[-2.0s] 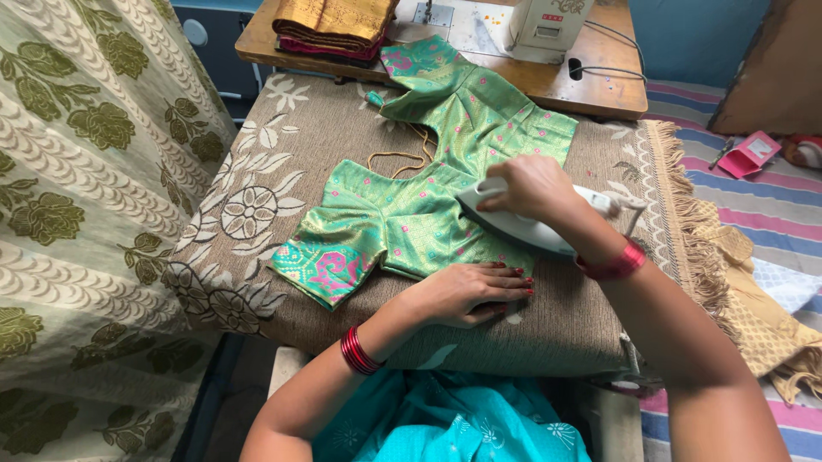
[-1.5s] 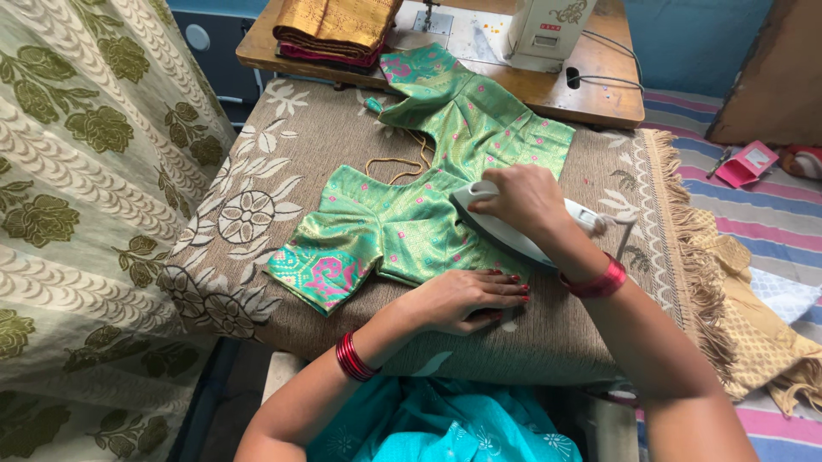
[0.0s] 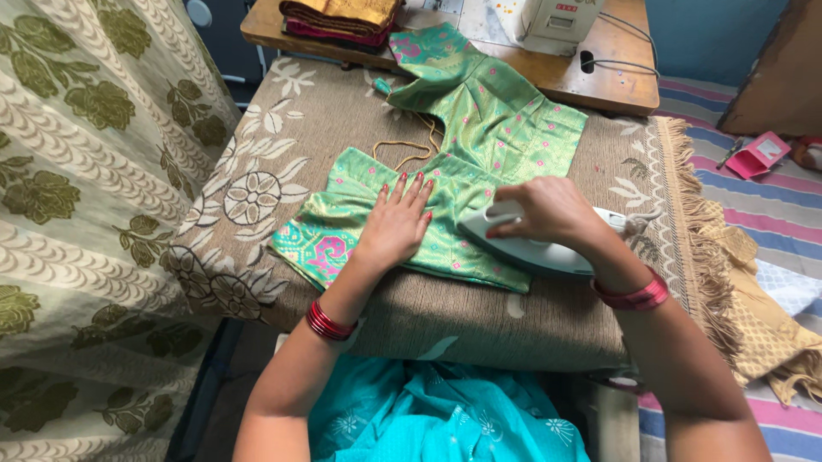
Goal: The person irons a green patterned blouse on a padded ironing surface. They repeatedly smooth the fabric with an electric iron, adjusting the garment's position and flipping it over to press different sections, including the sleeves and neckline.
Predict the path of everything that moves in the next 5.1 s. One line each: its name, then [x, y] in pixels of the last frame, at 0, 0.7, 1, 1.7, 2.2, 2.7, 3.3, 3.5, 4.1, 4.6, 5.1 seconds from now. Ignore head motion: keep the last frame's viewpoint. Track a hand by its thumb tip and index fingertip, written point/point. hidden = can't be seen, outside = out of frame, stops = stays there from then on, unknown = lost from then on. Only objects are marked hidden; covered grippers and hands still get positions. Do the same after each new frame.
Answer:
white and grey electric iron: [542, 240] [496, 253] [523, 263] [463, 250] [483, 255] [513, 254] [493, 190] [498, 199] [520, 222] [510, 240] [494, 247]
left hand: [429, 215]/[428, 180] [414, 217]/[425, 186] [404, 209]/[407, 176] [389, 199]/[390, 168] stops
right hand: [488, 239]/[498, 213] [442, 249]/[453, 218] [467, 271]/[472, 238] [410, 258]/[417, 229] [425, 268]/[431, 239] [455, 250]/[464, 223] [442, 176]/[455, 149] [447, 195]/[452, 166] [461, 206]/[476, 179] [457, 243]/[461, 219] [439, 239]/[450, 212]

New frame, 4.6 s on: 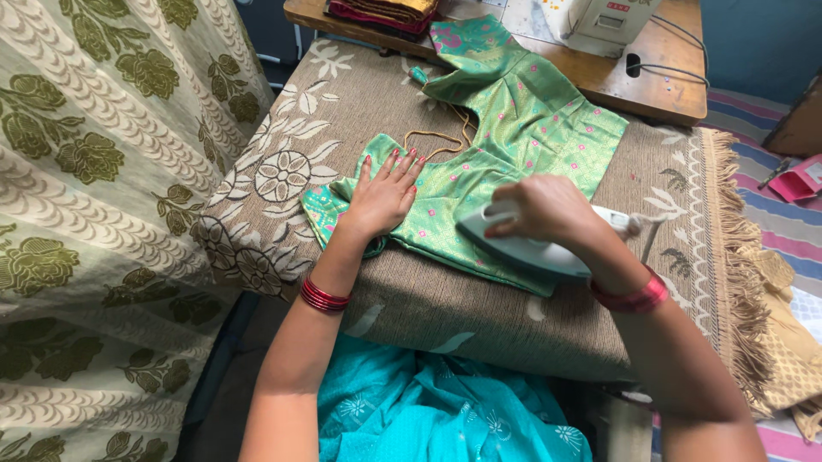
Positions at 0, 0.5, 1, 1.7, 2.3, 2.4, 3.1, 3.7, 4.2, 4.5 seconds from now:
white and grey electric iron: [542, 240] [525, 245] [526, 271] [507, 263] [502, 259] [492, 252] [562, 243] [577, 241] [579, 235] [568, 227]
right hand: [488, 237]/[493, 214] [469, 232]/[483, 206] [475, 278]/[485, 247] [457, 273]/[466, 244] [445, 262]/[460, 233] [434, 255]/[447, 225] [501, 229]/[517, 205] [517, 229]/[532, 203] [517, 218]/[534, 193] [509, 209]/[531, 181]

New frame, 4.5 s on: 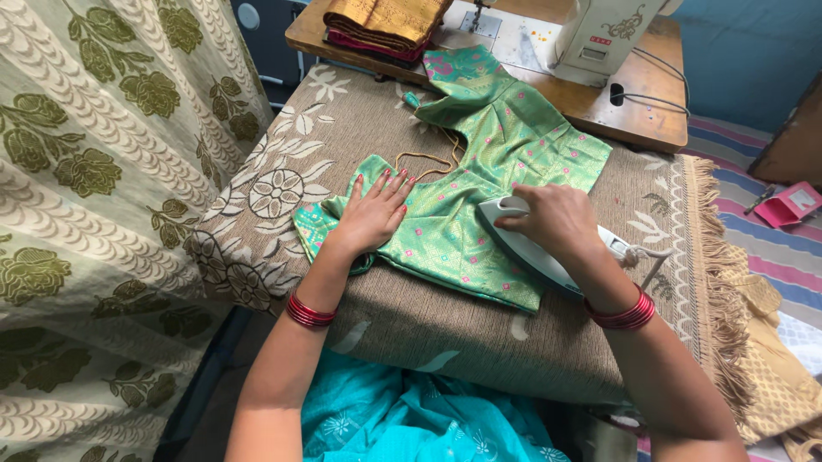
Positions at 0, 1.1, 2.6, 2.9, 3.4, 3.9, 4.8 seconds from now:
white and grey electric iron: [552, 244] [524, 273] [575, 252] [581, 279] [605, 245] [724, 174] [721, 184]
left hand: [403, 210]/[410, 179] [404, 210]/[411, 178] [403, 209]/[409, 177] [404, 209]/[411, 177] [406, 209]/[412, 177] [405, 210]/[413, 178] [398, 200]/[396, 165]
right hand: [495, 227]/[517, 200] [476, 281]/[477, 253] [520, 231]/[541, 203] [528, 275]/[533, 249] [547, 216]/[574, 192] [752, 166]/[770, 166] [635, 177]/[646, 169]

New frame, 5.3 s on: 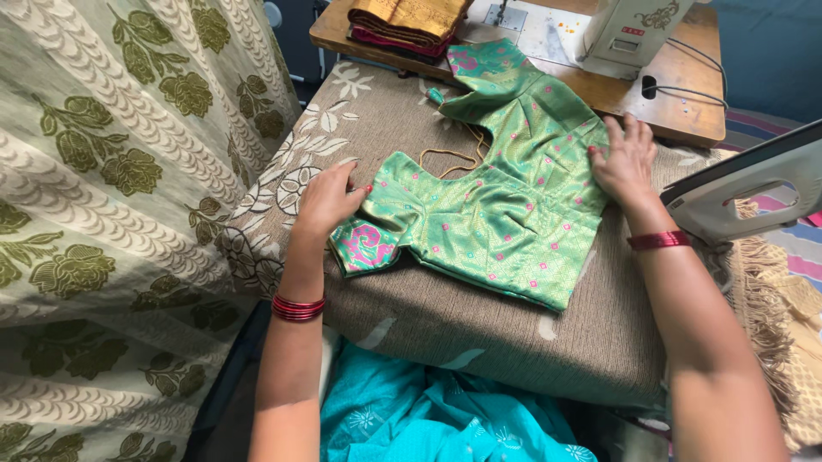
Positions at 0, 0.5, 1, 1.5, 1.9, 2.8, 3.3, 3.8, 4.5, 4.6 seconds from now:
green patterned blouse: [498, 180] [509, 189] [549, 201] [534, 193] [537, 188] [557, 183] stops
left hand: [367, 190]/[354, 163] [400, 190]/[387, 164] [468, 150]/[474, 132] [451, 157]/[430, 147] [445, 163]/[429, 154] [444, 163]/[431, 153] [437, 172]/[428, 168] [440, 182]/[428, 176] [481, 163]/[488, 140] [490, 182]/[497, 147]
right hand: [590, 150]/[609, 115] [630, 163]/[625, 122] [574, 166]/[567, 153] [488, 163]/[489, 138] [511, 143]/[522, 134] [497, 222]/[498, 198] [536, 209]/[529, 206] [485, 253]/[466, 232] [486, 211]/[491, 179] [485, 223]/[499, 173]

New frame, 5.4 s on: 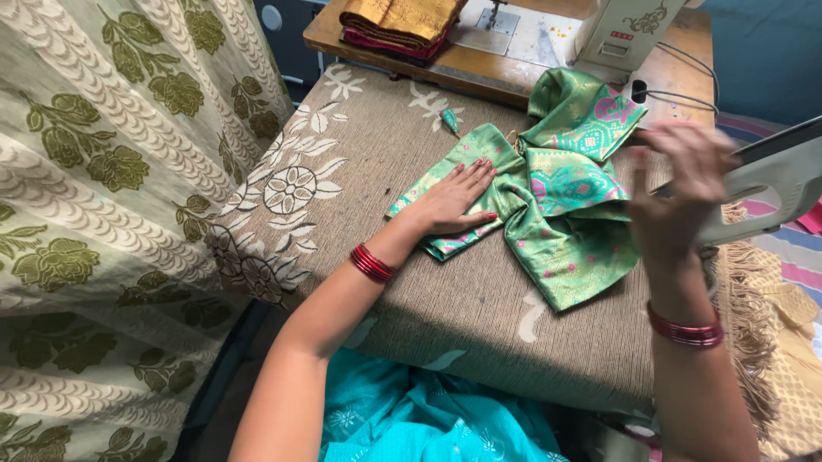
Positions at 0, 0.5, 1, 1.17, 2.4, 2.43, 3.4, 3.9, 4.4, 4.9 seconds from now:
white and grey electric iron: [758, 186] [743, 187] [718, 160] [632, 174] [471, 187] [471, 188] [447, 228] [428, 214] [452, 254] [453, 191]
left hand: [492, 216]/[492, 168] [493, 223]/[494, 171] [488, 230]/[490, 182] [479, 235]/[489, 195] [435, 236]/[407, 185] [431, 229]/[408, 183] [385, 204]/[377, 181] [388, 210]/[371, 179] [384, 210]/[363, 178] [387, 212]/[370, 183]
right hand: [643, 155]/[650, 145] [807, 206]/[776, 209] [734, 158]/[752, 166] [635, 139]/[664, 140] [451, 140]/[461, 137] [451, 144]/[461, 141] [421, 194]/[428, 184] [403, 185]/[403, 165] [428, 224]/[426, 210] [448, 149]/[446, 140]

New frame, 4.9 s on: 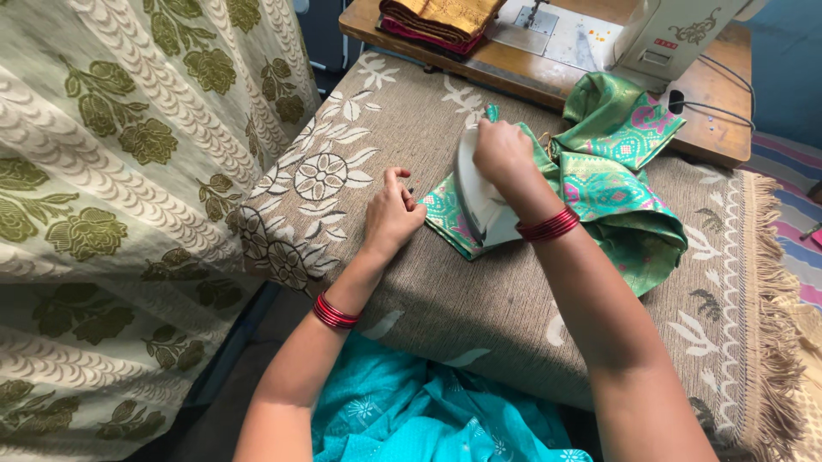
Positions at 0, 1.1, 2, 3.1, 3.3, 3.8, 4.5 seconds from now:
white and grey electric iron: [489, 186] [497, 194] [499, 197] [496, 243] [494, 249] [475, 230] [523, 195]
left hand: [419, 203]/[403, 172] [453, 224]/[444, 185] [454, 225]/[446, 187] [420, 206]/[405, 164] [413, 203]/[398, 159] [404, 192]/[382, 147] [453, 219]/[448, 181]
right hand: [486, 142]/[483, 133] [494, 139]/[497, 140] [494, 141]/[495, 141] [468, 209]/[468, 197] [464, 215]/[467, 204] [452, 194]/[452, 182] [516, 148]/[515, 143]

